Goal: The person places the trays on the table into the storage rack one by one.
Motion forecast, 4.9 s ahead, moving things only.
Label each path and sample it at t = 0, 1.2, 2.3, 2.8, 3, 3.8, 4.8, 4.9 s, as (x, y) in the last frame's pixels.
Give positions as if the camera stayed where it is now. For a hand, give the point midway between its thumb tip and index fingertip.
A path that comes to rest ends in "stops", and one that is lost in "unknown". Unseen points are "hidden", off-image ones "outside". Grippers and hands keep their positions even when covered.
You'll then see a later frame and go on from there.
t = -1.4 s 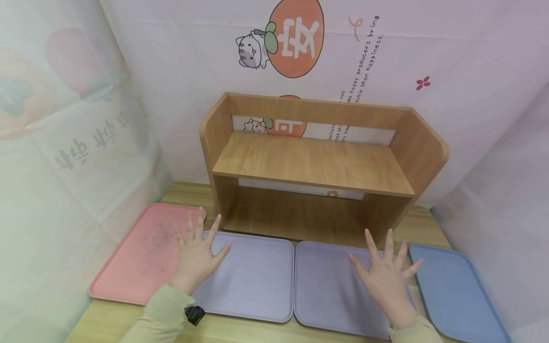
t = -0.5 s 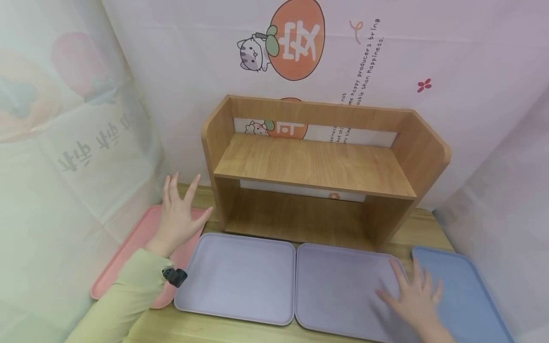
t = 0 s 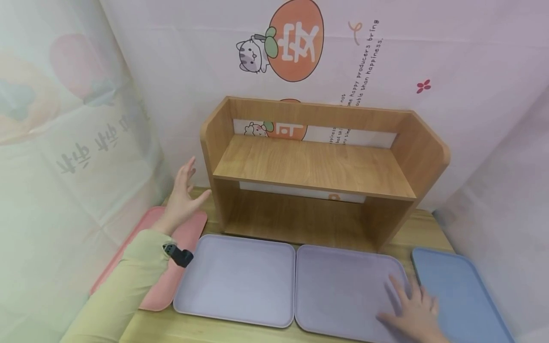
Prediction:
lavender plastic tray: (351, 291) (351, 291) (358, 290) (360, 288) (361, 288) (364, 286) (325, 263) (319, 257)
left hand: (208, 175) (213, 151) stops
right hand: (389, 293) (394, 301) (421, 295) (430, 293) (430, 291) (437, 294) (405, 265) (399, 258)

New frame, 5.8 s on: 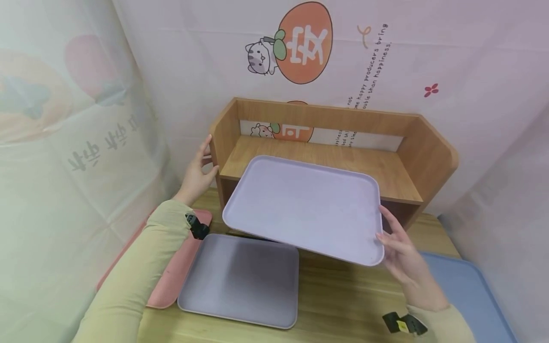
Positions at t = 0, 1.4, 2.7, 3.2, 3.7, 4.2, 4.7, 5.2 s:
lavender plastic tray: (307, 207) (296, 180) (293, 178) (289, 182) (278, 184) (270, 179) (268, 172) (268, 171)
right hand: (383, 221) (349, 206) (367, 189) (360, 200) (343, 213) (324, 209) (317, 201) (315, 198)

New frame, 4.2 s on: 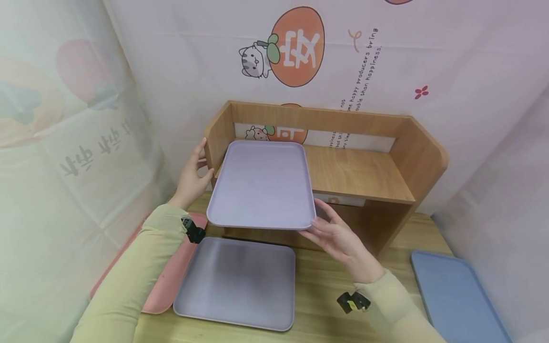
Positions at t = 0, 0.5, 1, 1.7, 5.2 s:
right hand: (318, 210) (311, 202) (309, 199) (311, 199) (466, 329)

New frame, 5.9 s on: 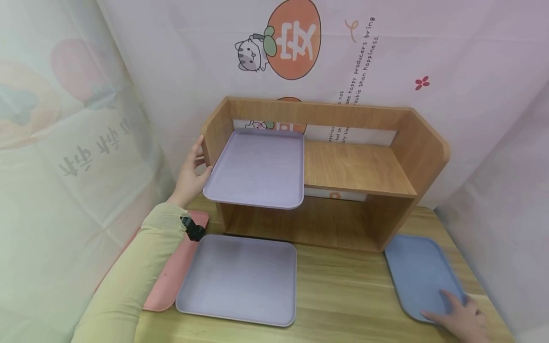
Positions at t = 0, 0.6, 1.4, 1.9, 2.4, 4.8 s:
blue plastic tray: (425, 277) (423, 276) (423, 274) (425, 272) (426, 270) (455, 147)
right hand: (441, 303) (439, 302) (453, 296) unknown

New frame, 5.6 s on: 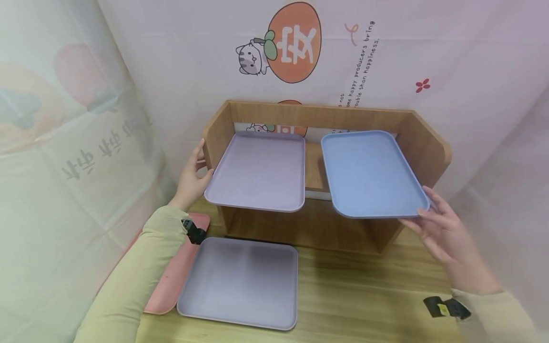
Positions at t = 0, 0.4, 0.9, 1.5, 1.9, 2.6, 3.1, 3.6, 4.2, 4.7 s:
blue plastic tray: (371, 172) (372, 182) (371, 184) (369, 175) (367, 170) stops
right hand: (428, 200) (422, 209) (419, 211) (413, 196) (409, 190) (411, 199) (387, 223) (349, 249) (329, 267) (320, 272)

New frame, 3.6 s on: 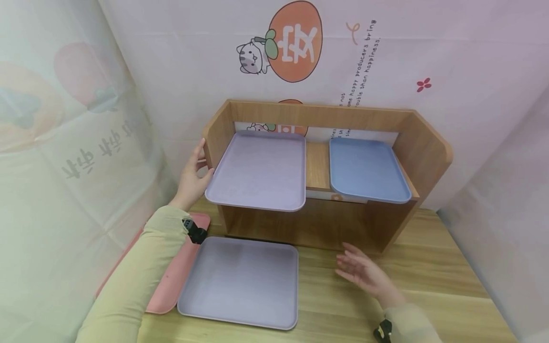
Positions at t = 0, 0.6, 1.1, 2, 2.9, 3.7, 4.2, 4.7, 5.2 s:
lavender plastic tray: (244, 281) (244, 281) (244, 281) (244, 281) (247, 281) (260, 284) (269, 285) (272, 287) (283, 283)
right hand: (350, 249) (330, 267) (320, 272) (297, 277) (304, 276) (317, 277) (325, 278) (328, 277) (337, 276)

